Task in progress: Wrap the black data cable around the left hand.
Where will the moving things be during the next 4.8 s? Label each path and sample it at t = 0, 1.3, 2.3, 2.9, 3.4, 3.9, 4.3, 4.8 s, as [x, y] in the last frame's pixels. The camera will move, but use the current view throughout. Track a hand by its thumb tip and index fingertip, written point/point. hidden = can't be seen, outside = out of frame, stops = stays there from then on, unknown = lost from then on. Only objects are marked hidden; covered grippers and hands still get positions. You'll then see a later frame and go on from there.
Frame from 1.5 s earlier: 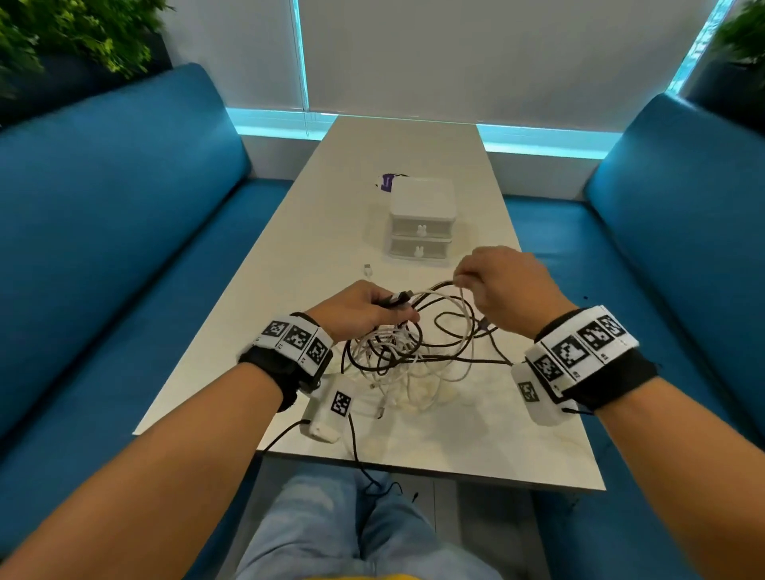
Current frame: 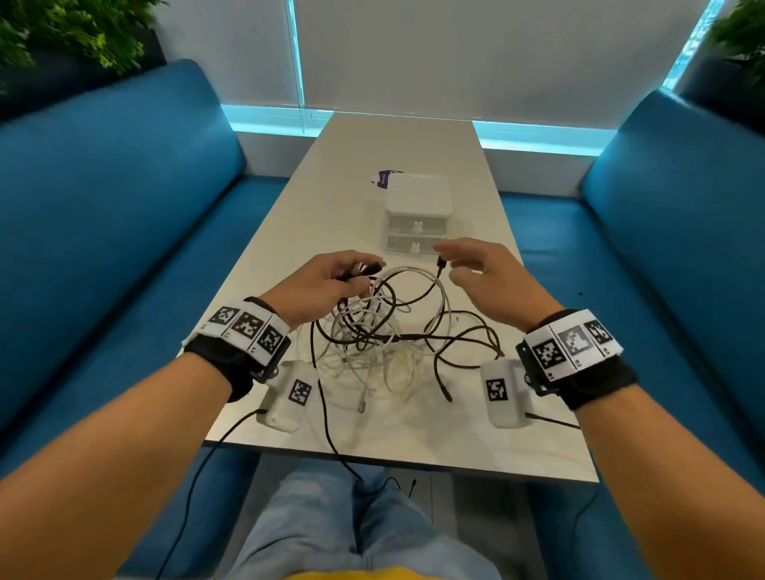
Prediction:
black data cable: [314, 353] [336, 327] [351, 345] [323, 309] [329, 329] [336, 435] [331, 428] [333, 334]
black data cable: [424, 335] [404, 342] [415, 342] [402, 275] [370, 338] [372, 332] [401, 306] [417, 265]
tangle of white cables: [388, 335] [387, 349] [392, 343] [393, 281] [387, 324] [385, 331] [392, 337] [393, 316]
left hand: [364, 280]/[381, 261] [393, 271]/[402, 258] [401, 260]/[400, 259] [337, 201]/[340, 196] [393, 250]/[389, 246] [405, 279]/[402, 270] [392, 293]/[390, 293] [386, 270]/[384, 269]
right hand: [453, 270]/[431, 244] [414, 271]/[408, 276] [406, 261]/[390, 261] [441, 223]/[450, 256] [387, 276]/[377, 261] [401, 281]/[385, 279] [435, 262]/[420, 259] [414, 231]/[421, 210]

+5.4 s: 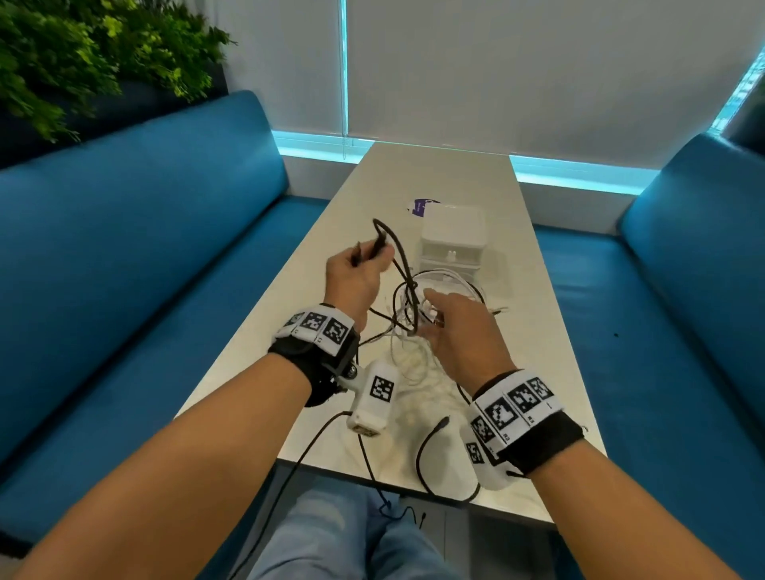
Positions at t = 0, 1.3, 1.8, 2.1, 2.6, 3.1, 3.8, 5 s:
black data cable: [365, 457] [418, 326] [422, 306] [430, 310] [440, 322] [439, 318] [391, 346] [383, 474]
black data cable: [409, 287] [520, 342] [527, 348] [539, 349] [538, 355] [530, 368] [416, 398] [547, 354]
tangle of white cables: [424, 323] [448, 341] [449, 327] [454, 328] [467, 333] [465, 349] [448, 343] [454, 311]
left hand: [387, 249]/[387, 243] [440, 333]/[430, 334] [443, 306]/[433, 296] [451, 306]/[440, 296] [461, 320]/[452, 308] [461, 319]/[455, 315] [449, 268]/[448, 249] [430, 306]/[427, 276]
right hand: [419, 324]/[422, 296] [462, 240]/[460, 238] [460, 239]/[453, 235] [465, 244]/[460, 238] [469, 244]/[465, 237] [468, 300]/[468, 287] [468, 331]/[467, 330] [502, 220]/[502, 218]

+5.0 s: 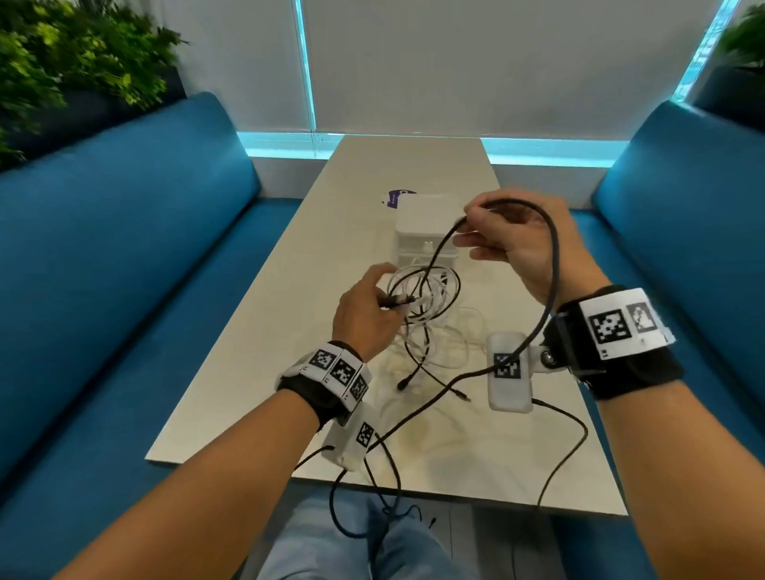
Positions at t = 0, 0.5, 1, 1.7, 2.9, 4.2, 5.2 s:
black data cable: [373, 478] [366, 473] [346, 378] [321, 433] [355, 432] [328, 442] [486, 471]
black data cable: [526, 341] [508, 332] [370, 406] [341, 332] [420, 473] [403, 449] [532, 480]
black data cable: hidden hidden [417, 346] [419, 336] [406, 306] stops
tangle of white cables: [430, 305] [419, 326] [397, 339] [411, 334] [412, 308] stops
left hand: [407, 302]/[402, 272] [413, 297]/[420, 291] [380, 288]/[382, 290] [340, 191]/[349, 203] [441, 342]/[417, 354] [337, 385]/[336, 389] [589, 361]/[589, 397]
right hand: [467, 209]/[467, 207] [445, 195]/[442, 187] [400, 301]/[419, 323] [451, 328]/[455, 339] [504, 393]/[493, 359] [416, 346]/[436, 306] outside/[576, 564]

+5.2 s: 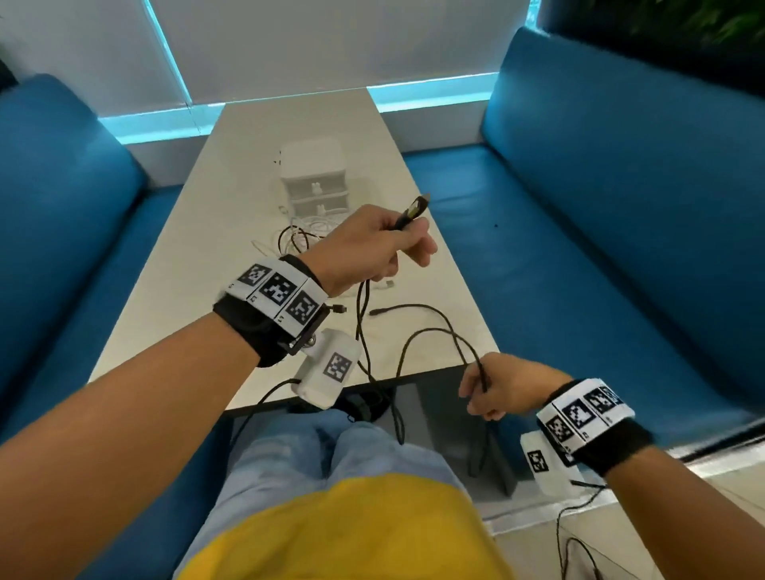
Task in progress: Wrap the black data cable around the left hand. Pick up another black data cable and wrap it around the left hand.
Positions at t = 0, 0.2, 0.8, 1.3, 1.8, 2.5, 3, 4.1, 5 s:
black data cable: [362, 335] [390, 334] [464, 339] [450, 347] [457, 372] [437, 343] [418, 332] [300, 337] [317, 317]
black data cable: [412, 341] [415, 456] [469, 371] [451, 363] [467, 386] [444, 353] [432, 326] [309, 342] [324, 325]
black data cable: [293, 237] [293, 237] [293, 237] [293, 237] [293, 237] [293, 237] [293, 237] [320, 264] [334, 249]
left hand: [421, 224]/[428, 253] [454, 219]/[463, 254] [531, 237]/[540, 269] [507, 249]/[467, 279] [536, 298]/[543, 315] [451, 232]/[462, 265] [424, 186]/[439, 224] [268, 207]/[268, 201] [298, 190]/[310, 182]
right hand: [476, 410]/[468, 402] [498, 352]/[466, 324] [515, 467]/[483, 453] [426, 339]/[434, 335] [522, 371]/[541, 345] [459, 232]/[438, 232] [434, 184]/[413, 186] [362, 280]/[369, 268] [300, 176]/[294, 182]

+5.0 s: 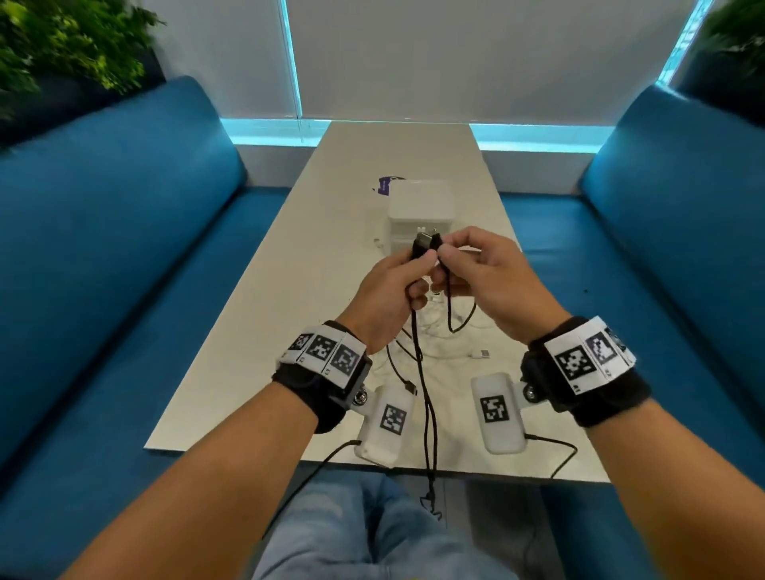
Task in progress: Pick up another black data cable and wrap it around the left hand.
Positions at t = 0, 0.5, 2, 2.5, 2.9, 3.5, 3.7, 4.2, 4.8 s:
black data cable: [426, 401] [418, 403] [375, 414] [328, 416] [310, 418] [334, 433] [368, 490] [375, 491] [342, 391]
black data cable: [433, 413] [425, 415] [383, 424] [339, 424] [322, 427] [346, 444] [383, 498] [389, 497] [349, 386]
black data cable: [452, 323] [421, 292] [415, 329] [316, 297] [305, 296] [307, 279] [335, 287] [405, 319] [397, 279]
tangle of white cables: [436, 329] [436, 329] [412, 351] [413, 330] [422, 319] [395, 349] [395, 349] [395, 349] [398, 344]
left hand: [432, 259]/[447, 253] [391, 223]/[403, 238] [394, 277]/[405, 289] [269, 278]/[284, 285] [239, 278]/[259, 283] [359, 315]/[360, 312] [385, 325]/[375, 330] [365, 309]/[368, 319] [350, 314]/[340, 320]
right hand: [441, 248]/[434, 254] [425, 281]/[438, 297] [399, 344]/[397, 309] [452, 309]/[460, 317] [462, 300]/[466, 284] [379, 304]/[382, 313] [382, 298]/[383, 308] [414, 265]/[410, 273] [412, 271]/[415, 269]

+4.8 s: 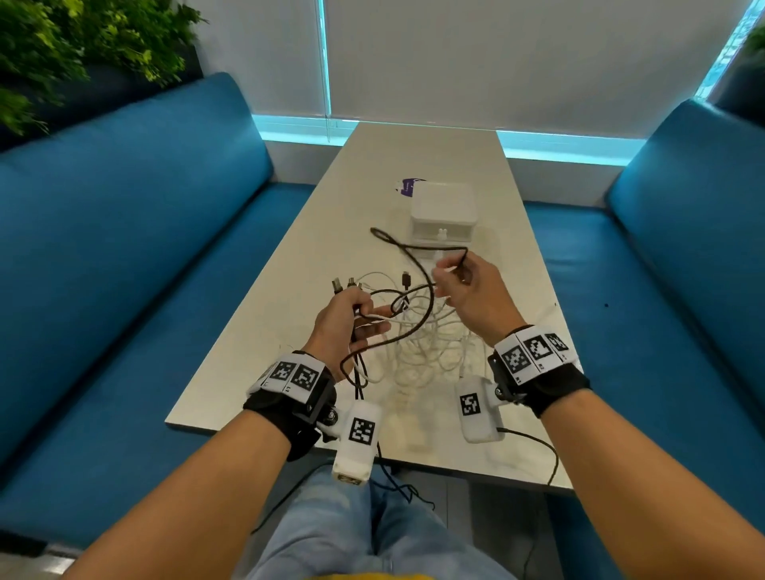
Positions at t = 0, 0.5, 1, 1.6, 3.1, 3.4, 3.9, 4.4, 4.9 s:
black data cable: [357, 380] [375, 372] [369, 387] [378, 379] [356, 448] [358, 449] [356, 456] [404, 384] [545, 454]
black data cable: [365, 377] [389, 462] [374, 377] [386, 484] [366, 460] [368, 462] [368, 469] [414, 417] [570, 467]
black data cable: [418, 275] [341, 411] [382, 399] [389, 392] [432, 382] [472, 391] [485, 395] [533, 479] [579, 565]
tangle of white cables: [418, 335] [427, 343] [435, 347] [445, 347] [427, 350] stops
left hand: [370, 307]/[360, 312] [387, 306]/[382, 314] [399, 305]/[404, 320] [391, 301]/[397, 312] [403, 285]/[389, 306] [411, 298]/[391, 308] [419, 298]/[402, 307] [475, 306]/[494, 313] [631, 331]/[647, 370]
right hand: [433, 268]/[437, 267] [421, 307]/[435, 292] [454, 314]/[447, 295] [426, 356]/[412, 353] [524, 245]/[479, 230] [408, 300]/[406, 296] [456, 256]/[448, 237] [551, 329]/[544, 351] [597, 420]/[583, 394]

